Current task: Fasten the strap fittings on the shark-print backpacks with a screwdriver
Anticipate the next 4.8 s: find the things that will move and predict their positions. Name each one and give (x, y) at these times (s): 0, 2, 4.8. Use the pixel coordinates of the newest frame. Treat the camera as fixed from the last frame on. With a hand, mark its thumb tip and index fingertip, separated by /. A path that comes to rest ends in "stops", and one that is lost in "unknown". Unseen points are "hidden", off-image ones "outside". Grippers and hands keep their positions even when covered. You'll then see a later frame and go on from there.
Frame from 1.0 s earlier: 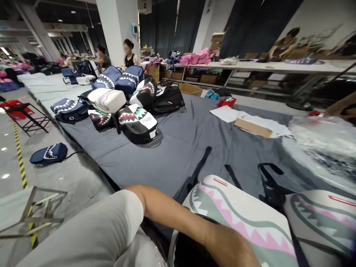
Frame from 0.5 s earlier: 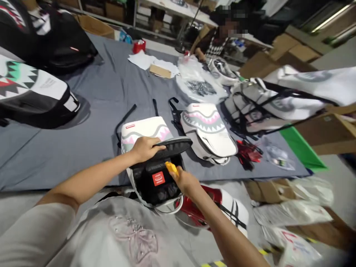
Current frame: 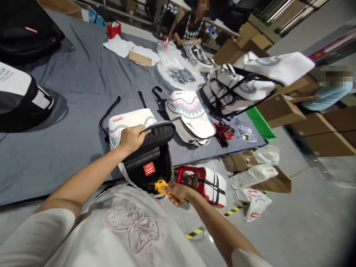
orange air blow gun: (162, 187) (166, 153) hidden
white backpack with pink shark mouth: (140, 147) (146, 136) hidden
left hand: (148, 130)/(143, 134) (154, 132)/(149, 131) outside
right hand: (162, 177)/(166, 182) (161, 156)/(167, 158) unknown

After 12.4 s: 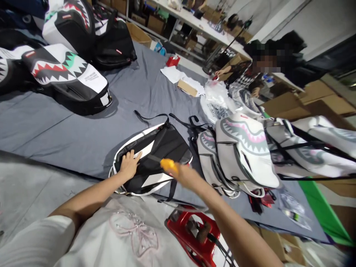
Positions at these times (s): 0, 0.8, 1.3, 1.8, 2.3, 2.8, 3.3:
orange air blow gun: (169, 165) (213, 197) (227, 192) (192, 219) (166, 212) (169, 203) (169, 203)
white backpack with pink shark mouth: (151, 159) (158, 164) (157, 163) (159, 160) (161, 161) (164, 158) (164, 159)
left hand: (138, 162)/(142, 152) (152, 163)/(155, 168) (167, 178)/(165, 174) (139, 159)/(138, 159) (141, 158)/(141, 164) (142, 159)/(143, 166) (147, 167)/(149, 166)
right hand: (172, 163)/(177, 162) (209, 201)/(209, 204) (218, 199)/(218, 200) (193, 225)/(194, 225) (164, 215)/(166, 216) (167, 209)/(169, 212) (168, 209)/(170, 209)

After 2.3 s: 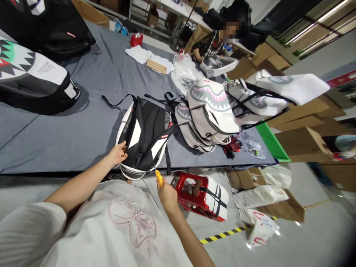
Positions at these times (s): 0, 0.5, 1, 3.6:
orange air blow gun: (159, 178) (161, 172) (161, 172) (152, 188)
left hand: (126, 141)/(127, 145) (126, 141)/(129, 147) (132, 146)/(135, 146) (149, 168)/(156, 157)
right hand: (158, 180)/(160, 182) (160, 176)/(163, 179) (162, 177)/(163, 176) (153, 192)/(153, 191)

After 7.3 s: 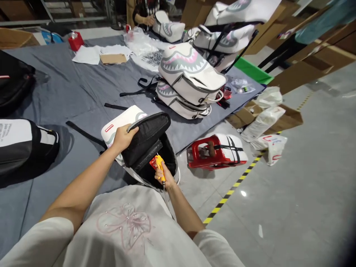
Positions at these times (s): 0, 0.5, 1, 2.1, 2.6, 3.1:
orange air blow gun: (159, 163) (158, 167) (153, 164) (174, 135) (180, 130) (184, 127)
white backpack with pink shark mouth: (138, 145) (139, 144) (139, 138) (142, 132) (146, 138) (151, 135)
left hand: (137, 128)/(133, 134) (140, 127)/(135, 134) (162, 140)/(154, 142) (155, 164)/(155, 168) (121, 163)/(114, 167) (146, 138)/(141, 142)
right hand: (160, 161)/(156, 169) (160, 163)/(157, 172) (153, 160)/(153, 170) (176, 138)/(183, 135) unknown

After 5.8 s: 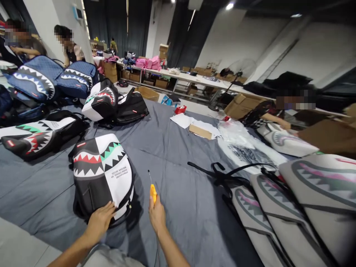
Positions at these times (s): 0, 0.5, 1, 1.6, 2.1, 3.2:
orange air blow gun: (153, 193) (178, 184) (179, 182) (170, 220) (143, 195) (160, 194)
black-and-white backpack with red-green shark mouth: (103, 177) outside (138, 231) (125, 222) (118, 222) (115, 216)
left hand: (116, 211)/(120, 206) (113, 195)/(110, 198) (89, 224)/(81, 216) (114, 210)/(116, 202) (100, 212)/(109, 220) (127, 226)/(123, 207)
right hand: (152, 196)/(151, 197) (178, 187)/(172, 186) (179, 184)/(174, 183) (171, 222)/(172, 230) (144, 190)/(150, 196) (159, 201)/(167, 206)

